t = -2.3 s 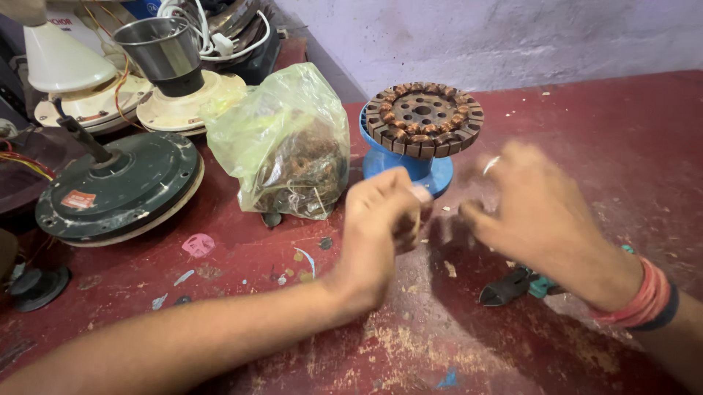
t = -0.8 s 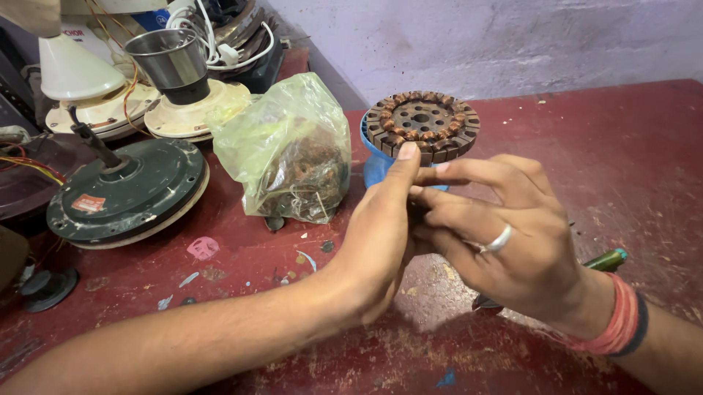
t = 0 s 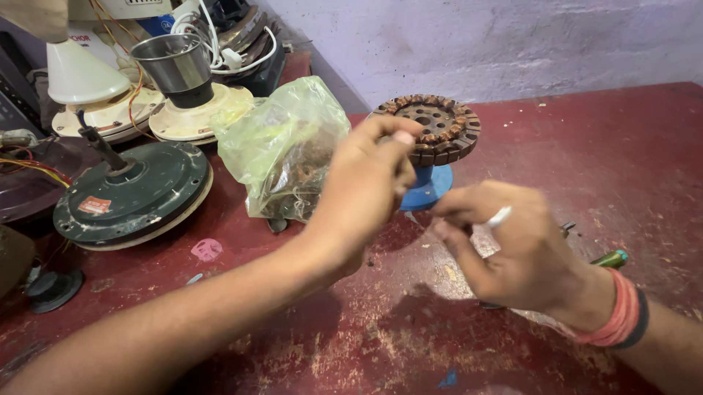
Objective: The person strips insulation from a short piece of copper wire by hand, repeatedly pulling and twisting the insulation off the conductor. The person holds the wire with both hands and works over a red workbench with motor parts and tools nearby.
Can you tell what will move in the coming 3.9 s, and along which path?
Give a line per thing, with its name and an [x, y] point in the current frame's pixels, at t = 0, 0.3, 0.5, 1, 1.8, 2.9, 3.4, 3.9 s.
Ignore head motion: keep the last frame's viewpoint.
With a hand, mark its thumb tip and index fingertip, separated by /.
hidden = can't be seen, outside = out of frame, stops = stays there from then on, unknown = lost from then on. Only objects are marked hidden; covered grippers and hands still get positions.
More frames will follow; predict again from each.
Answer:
thin copper wire: [417, 203] [465, 185] [416, 189] [424, 211] [404, 208] [413, 221] [415, 208] [433, 209]
left hand: [404, 137]/[421, 134] [443, 184]/[426, 231] [414, 104]/[397, 161] [426, 162]/[423, 188] [410, 182]/[420, 200] [411, 153]/[451, 185] [417, 176]/[419, 208] [422, 201]/[437, 226]
right hand: [433, 223]/[432, 216] [467, 191]/[481, 179] [430, 212]/[437, 201] [437, 219]/[440, 211] [412, 260]/[407, 232] [436, 231]/[430, 229] [464, 211]/[456, 196] [464, 208]/[450, 200]

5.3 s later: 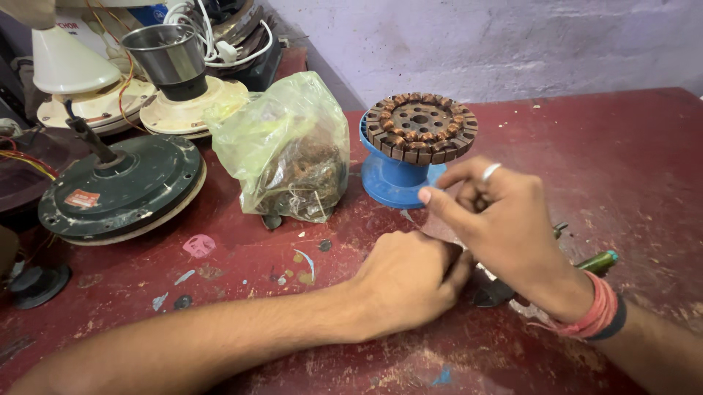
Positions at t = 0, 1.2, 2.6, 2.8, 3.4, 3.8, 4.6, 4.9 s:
thin copper wire: hidden hidden hidden [447, 209] [421, 226] [451, 226] [444, 211] [440, 200]
left hand: [465, 263]/[447, 268] [457, 272]/[457, 273] [471, 249]/[444, 278] [453, 217]/[428, 256] [409, 223]/[400, 229] [435, 285]/[425, 275] [438, 208]/[424, 264] [436, 207]/[425, 237]
right hand: [432, 192]/[438, 181] [349, 170]/[349, 172] [477, 173]/[455, 180] [466, 184]/[447, 189] [437, 220]/[424, 226] [459, 186]/[433, 192] [466, 175]/[448, 192] [462, 175]/[445, 176]

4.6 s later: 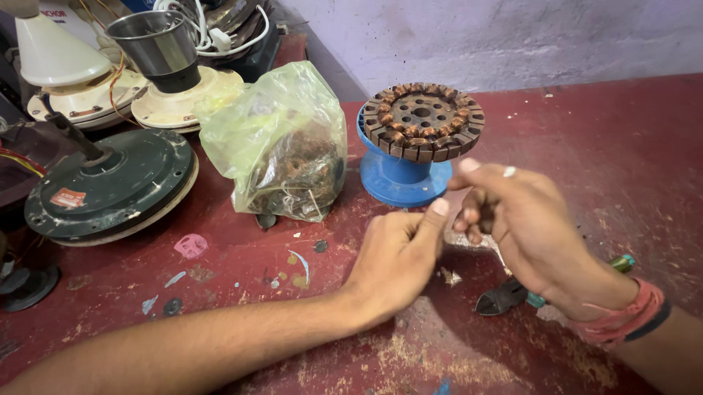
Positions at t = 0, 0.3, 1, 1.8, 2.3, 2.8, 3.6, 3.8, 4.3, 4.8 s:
thin copper wire: [448, 208] [444, 197] [427, 220] [430, 222] [428, 216] [423, 215] [432, 206] [444, 227] [433, 211] [436, 234]
left hand: [441, 206]/[426, 263] [439, 205]/[428, 235] [411, 237]/[418, 230] [411, 247]/[423, 231] [411, 210]/[404, 242] [396, 190]/[420, 222] [421, 202]/[432, 219] [445, 237]/[434, 273] [424, 225]/[408, 242] [449, 266]/[432, 295]
right hand: [472, 170]/[453, 188] [467, 171]/[450, 172] [444, 212]/[432, 217] [514, 184]/[509, 176] [455, 201]/[447, 171] [489, 161]/[466, 169] [475, 173]/[460, 193] [440, 209]/[435, 214] [472, 181]/[460, 179] [447, 233]/[428, 237]

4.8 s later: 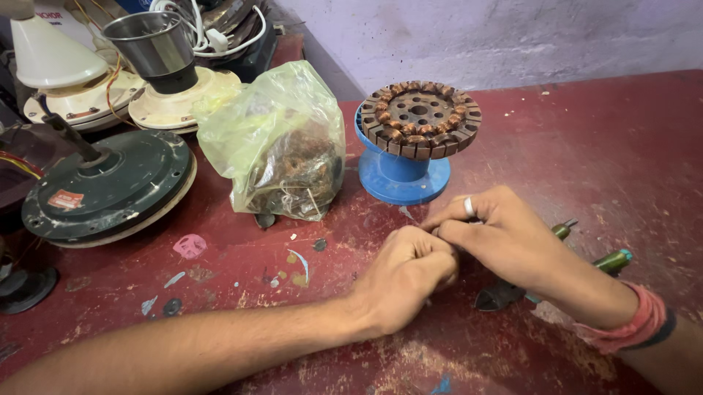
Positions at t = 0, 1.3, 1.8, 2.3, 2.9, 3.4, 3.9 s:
thin copper wire: [435, 232] hidden hidden [446, 204] [446, 228] hidden hidden
left hand: [448, 264]/[432, 293] [460, 244]/[462, 246] [458, 258]/[454, 269] [438, 205]/[439, 202] [442, 235]/[414, 249] [435, 249]/[451, 269] [476, 293]/[446, 317]
right hand: [446, 230]/[427, 235] [426, 256]/[395, 190] [412, 188]/[405, 178] [494, 177]/[484, 176] [490, 175]/[466, 180] [457, 182]/[448, 174] [430, 214]/[422, 216]

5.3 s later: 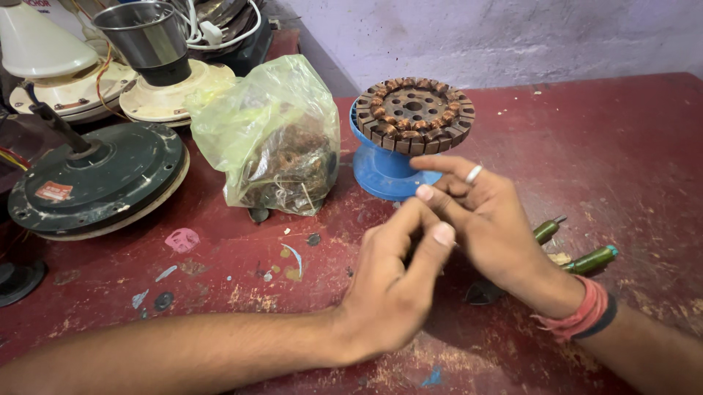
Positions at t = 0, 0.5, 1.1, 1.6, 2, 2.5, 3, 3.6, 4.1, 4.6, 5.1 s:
thin copper wire: [437, 217] [441, 212] [421, 193] hidden hidden hidden [453, 227] [422, 224] [420, 207] [410, 217] [436, 201]
left hand: [446, 225]/[434, 244] [433, 213]/[430, 230] [414, 190]/[426, 217] [474, 274]/[451, 288] [411, 188]/[402, 216] [465, 280]/[449, 290] [466, 239]/[462, 243] [419, 196]/[429, 199] [416, 187]/[419, 212] [396, 165]/[438, 181] [422, 187]/[457, 179]
right hand: [422, 193]/[408, 165] [475, 175]/[468, 181] [442, 190]/[425, 183] [419, 212]/[409, 215] [498, 174]/[484, 175] [477, 159]/[458, 175] [476, 158]/[460, 148] [422, 248]/[416, 247] [438, 195]/[424, 179] [421, 226]/[409, 182] [438, 199]/[442, 184]

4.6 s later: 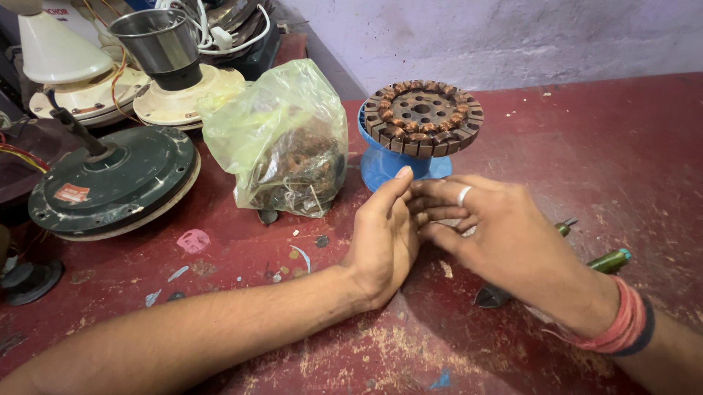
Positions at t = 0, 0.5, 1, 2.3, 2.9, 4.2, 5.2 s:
thin copper wire: [417, 219] [444, 203] [433, 216] [415, 250] [415, 223] [413, 217] [421, 224]
left hand: [403, 167]/[446, 184] [430, 190]/[465, 181] [419, 196]/[425, 205] [406, 179]/[427, 201] [409, 165]/[443, 190] [405, 179]/[424, 208] [420, 185]/[445, 215]
right hand: [429, 228]/[417, 184] [446, 201]/[450, 186] [448, 210]/[454, 217] [418, 283]/[416, 258] [431, 236]/[416, 221] [424, 260]/[411, 237] [427, 236]/[426, 219]

